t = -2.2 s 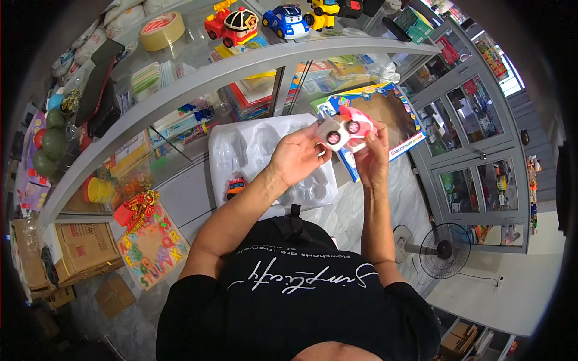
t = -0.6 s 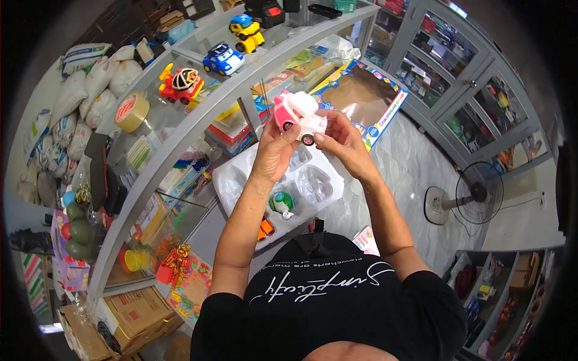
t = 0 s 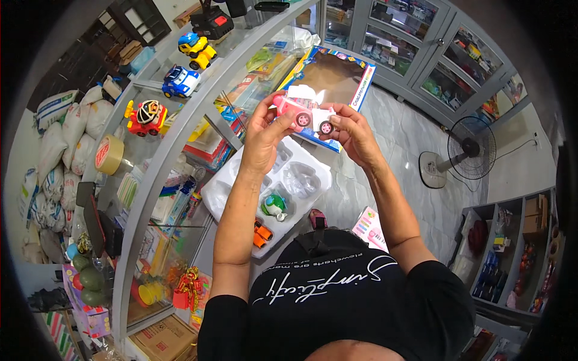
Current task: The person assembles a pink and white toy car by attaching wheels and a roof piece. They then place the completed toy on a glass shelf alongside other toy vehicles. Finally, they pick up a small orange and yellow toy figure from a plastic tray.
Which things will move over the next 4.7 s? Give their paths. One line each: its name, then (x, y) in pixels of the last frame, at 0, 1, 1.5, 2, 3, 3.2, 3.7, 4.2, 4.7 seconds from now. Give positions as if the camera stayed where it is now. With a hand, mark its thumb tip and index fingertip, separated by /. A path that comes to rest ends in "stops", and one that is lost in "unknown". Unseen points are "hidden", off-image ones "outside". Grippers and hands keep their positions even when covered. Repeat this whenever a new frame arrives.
pink and white toy car: (306, 113) (240, 116) (144, 159) (132, 177) (133, 172) (135, 171) (135, 171) (134, 157) (139, 152)
left hand: (290, 112)/(284, 93) (230, 129)/(213, 110) (149, 177)/(121, 167) (145, 187)/(115, 180) (148, 169)/(123, 176) (150, 167)/(123, 175) (152, 167)/(122, 175) (156, 177)/(131, 162) (126, 174)/(112, 166)
right hand: (333, 116)/(322, 108) (272, 120)/(264, 98) (169, 153)/(159, 125) (147, 153)/(129, 146) (135, 169)/(128, 154) (137, 164)/(130, 152) (135, 159)/(126, 151) (140, 155)/(133, 129) (152, 147)/(147, 127)

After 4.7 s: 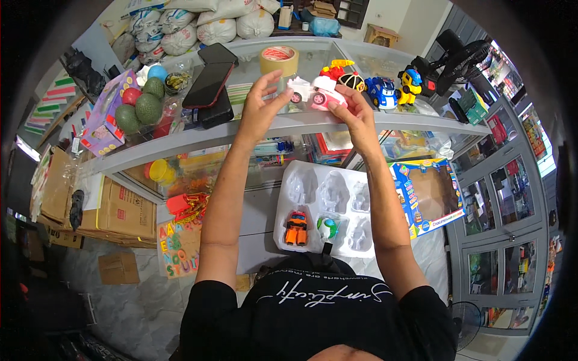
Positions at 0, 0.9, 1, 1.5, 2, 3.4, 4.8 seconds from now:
pink and white toy car: (315, 94) (311, 91) (311, 89) (314, 95) (314, 95) (310, 106) (314, 98)
left hand: (290, 93)/(283, 72) (298, 95)/(303, 81) (297, 92)/(301, 79) (303, 104)/(307, 80) (304, 108)/(302, 77) (305, 107)/(309, 85) (303, 123)/(292, 82)
right hand: (331, 105)/(336, 87) (343, 95)/(336, 82) (341, 95)/(336, 82) (331, 97)/(326, 80) (329, 102)/(329, 79) (316, 123)/(328, 95) (337, 104)/(332, 86)

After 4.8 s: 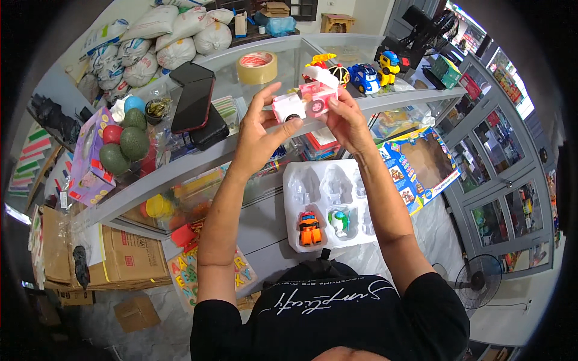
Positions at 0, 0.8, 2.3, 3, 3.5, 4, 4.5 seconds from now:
pink and white toy car: (306, 97) (313, 105) (300, 98) (293, 99) (297, 97) (296, 97) (289, 97)
left hand: (303, 125)/(280, 85) (288, 129)/(300, 101) (285, 113)/(265, 73) (283, 115)/(272, 82) (286, 115)/(273, 80) (282, 106)/(272, 79) (267, 93)/(270, 79)
right hand: (330, 98)/(320, 82) (338, 93)/(323, 89) (286, 103)/(288, 78) (299, 121)/(303, 85) (306, 115)/(303, 82) (304, 118)/(306, 85) (304, 112)/(308, 85)

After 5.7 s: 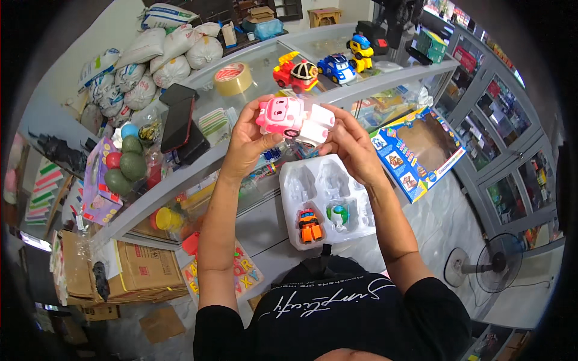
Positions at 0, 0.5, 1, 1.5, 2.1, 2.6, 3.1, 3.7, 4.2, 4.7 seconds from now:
pink and white toy car: (294, 121) (343, 125) (342, 119) (342, 119) (344, 121) (353, 122) (356, 125) (358, 128) (362, 129) (356, 136)
left hand: (284, 134)/(273, 96) (329, 130)/(320, 97) (332, 121)/(326, 100) (333, 118)/(319, 106) (343, 115)/(329, 110) (359, 113)/(345, 105) (362, 115)/(348, 108) (355, 122)/(344, 113) (363, 129)/(348, 110) (354, 125)/(347, 119)
right hand: (332, 130)/(323, 108) (378, 126)/(361, 119) (371, 128)/(354, 115) (374, 124)/(367, 114) (362, 137)/(367, 130) (359, 142)/(361, 129) (365, 141)/(354, 130) (366, 145)/(366, 127) (381, 136)/(366, 133) (363, 151)/(376, 125)

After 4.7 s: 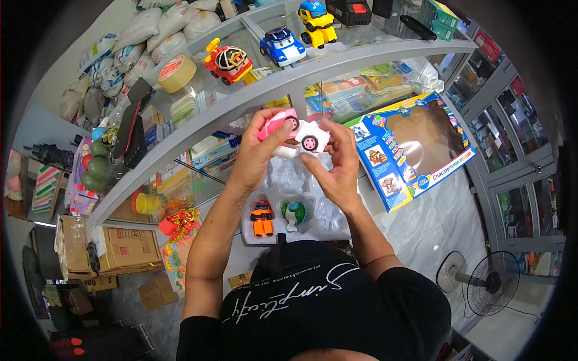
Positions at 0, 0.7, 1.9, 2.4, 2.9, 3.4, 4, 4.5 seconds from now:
pink and white toy car: (294, 134) (297, 140) (305, 144) (304, 142) (305, 141) (305, 151) stops
left hand: (287, 123)/(287, 111) (286, 126)/(292, 123) (283, 121)/(306, 132) (274, 122)/(299, 134) (279, 128)/(297, 123) (295, 147)/(300, 128) (295, 153)/(303, 131) (294, 155)/(302, 132)
right hand: (305, 154)/(324, 120) (322, 147)/(326, 118) (327, 137)/(324, 131) (326, 133)/(326, 140) (328, 130)/(324, 130) (323, 141)/(322, 131) stops

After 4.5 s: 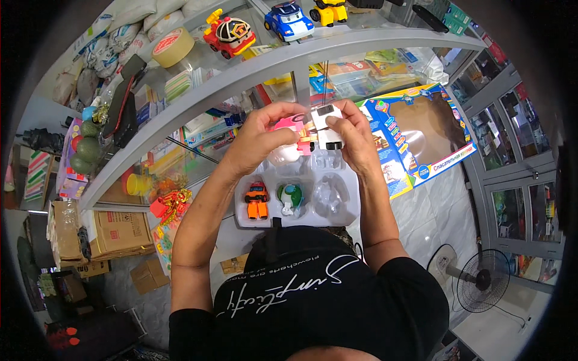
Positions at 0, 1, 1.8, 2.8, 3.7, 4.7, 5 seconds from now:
pink and white toy car: (305, 134) (318, 119) (322, 123) (305, 134) (306, 139) (289, 147) (280, 144)
left hand: (296, 135)/(305, 111) (301, 132)/(284, 107) (308, 136)/(298, 109) (314, 161)/(302, 115) (310, 157)/(305, 118) (286, 161)/(283, 119) (264, 151)/(269, 112)
right hand: (329, 119)/(325, 110) (340, 124)/(351, 111) (347, 126)/(349, 114) (338, 123)/(325, 115) (323, 136)/(321, 115) (343, 127)/(340, 110) (327, 163)/(332, 112)

